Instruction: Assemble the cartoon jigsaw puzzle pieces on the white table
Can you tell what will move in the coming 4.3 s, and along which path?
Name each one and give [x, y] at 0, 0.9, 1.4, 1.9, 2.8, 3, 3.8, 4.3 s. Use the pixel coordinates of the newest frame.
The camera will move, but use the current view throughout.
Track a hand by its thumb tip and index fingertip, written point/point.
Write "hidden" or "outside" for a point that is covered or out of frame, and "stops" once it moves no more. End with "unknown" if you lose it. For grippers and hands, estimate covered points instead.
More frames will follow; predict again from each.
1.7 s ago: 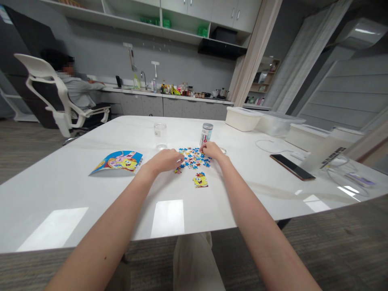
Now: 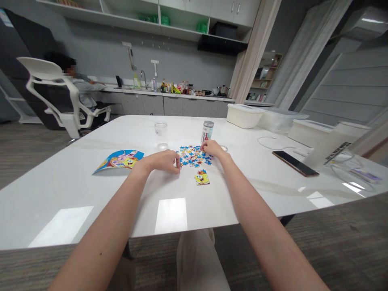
left hand: [177, 172]/[177, 170] [183, 173]/[182, 171] [183, 168]/[181, 167] [181, 167]/[182, 163] [178, 163]/[177, 160] [179, 164]/[179, 162] [179, 163]/[177, 162] [182, 165]/[181, 160]
right hand: [205, 148]/[200, 150] [202, 149]/[196, 151] [196, 153]/[192, 152] [201, 152]/[192, 150] [192, 159]/[192, 158] [193, 159]/[192, 159] [194, 158]/[193, 158] [191, 162]/[193, 160]

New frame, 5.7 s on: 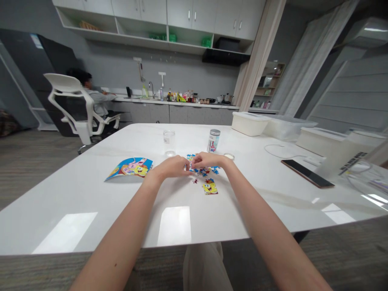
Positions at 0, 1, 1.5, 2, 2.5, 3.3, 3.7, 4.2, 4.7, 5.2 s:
blue, white and pink puzzle piece: hidden hidden hidden hidden hidden hidden hidden [196, 166] [195, 168] [195, 175]
left hand: [192, 173]/[187, 173] [194, 180]/[197, 177] [195, 183]/[194, 180] [192, 176]/[195, 174] [187, 170]/[188, 167] [193, 183]/[194, 181] stops
right hand: [193, 168]/[193, 171] [199, 165]/[201, 167] [199, 165]/[201, 167] [199, 168]/[200, 168] [199, 171]/[200, 170] [201, 175]/[200, 173] [201, 177]/[200, 173] [199, 172]/[200, 170] [199, 171]/[194, 172] [197, 176]/[194, 176]

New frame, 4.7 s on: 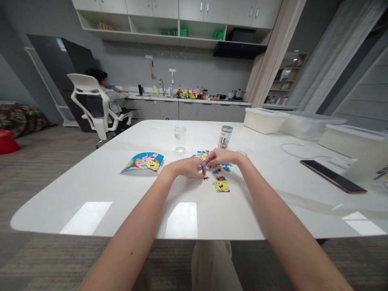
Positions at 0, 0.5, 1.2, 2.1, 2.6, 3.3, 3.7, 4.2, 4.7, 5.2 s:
blue, white and pink puzzle piece: [206, 164] [206, 172] [206, 174] [207, 174] [207, 174] [208, 178] stops
right hand: [210, 167]/[205, 168] [208, 173]/[205, 173] [209, 173]/[205, 173] [214, 157]/[207, 159] stops

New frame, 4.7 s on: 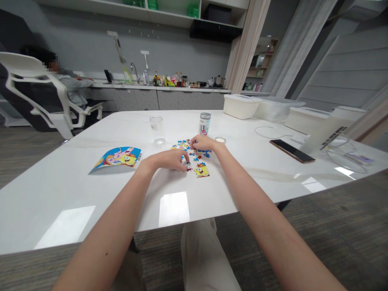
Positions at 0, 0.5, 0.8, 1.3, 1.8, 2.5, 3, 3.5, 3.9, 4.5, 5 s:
blue, white and pink puzzle piece: [189, 166] [188, 167] [189, 167] [189, 167] hidden hidden [185, 160] [184, 153] [186, 158] [184, 161] [183, 160]
left hand: [184, 170]/[188, 164] [185, 171]/[187, 163] [185, 171]/[187, 163] [186, 171]/[188, 165] [191, 173]/[188, 165] [187, 169]/[191, 168] [187, 170]/[185, 168] [187, 171]/[184, 169] [185, 169]/[182, 169] stops
right hand: [196, 147]/[191, 150] [196, 146]/[191, 150] [196, 147]/[191, 150] [196, 147]/[191, 150] [196, 147]/[190, 149] [190, 160]/[188, 159] [190, 162]/[190, 160] [190, 155]/[185, 155] [190, 158]/[185, 157] [187, 162]/[183, 157] [188, 163]/[182, 158]

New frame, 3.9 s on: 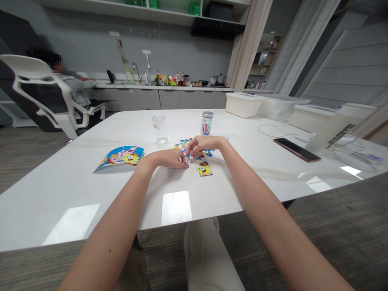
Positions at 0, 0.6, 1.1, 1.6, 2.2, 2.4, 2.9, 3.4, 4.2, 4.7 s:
left hand: [188, 168]/[184, 168] [186, 167]/[182, 167] [186, 168]/[182, 167] [185, 169]/[181, 166] [187, 168]/[180, 163] [188, 165]/[178, 160] [189, 164]/[179, 160] [189, 166]/[182, 161] [188, 164]/[180, 160] [188, 164]/[179, 160]

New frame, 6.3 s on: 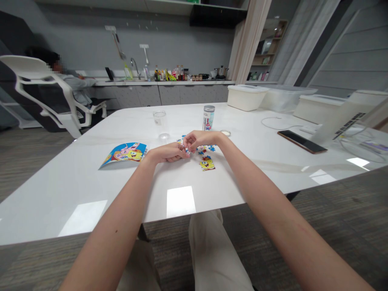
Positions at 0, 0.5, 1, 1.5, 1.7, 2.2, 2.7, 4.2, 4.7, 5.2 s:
pink and dark red puzzle piece: [189, 155] [187, 156] [191, 161] [190, 163] [190, 162] [190, 162] [190, 163] [192, 164] stops
blue, white and pink puzzle piece: [187, 151] [187, 152] [189, 157] [190, 159] [190, 158] [190, 158] [190, 159] [192, 160] [191, 160] [190, 162]
left hand: [191, 158]/[182, 154] [191, 159]/[186, 155] [194, 164]/[188, 159] [193, 166]/[185, 160] [192, 165]/[184, 160] [192, 165]/[184, 160] [193, 165]/[184, 160] [194, 165]/[192, 159] [193, 165]/[191, 160] [184, 149]/[184, 149]
right hand: [191, 152]/[186, 150] [189, 153]/[184, 149] [192, 159]/[189, 156] [191, 156]/[188, 154] [191, 157]/[188, 155] [192, 156]/[187, 154] [192, 156]/[187, 154] [193, 123]/[196, 133] [209, 137]/[204, 138] [206, 142]/[203, 144]

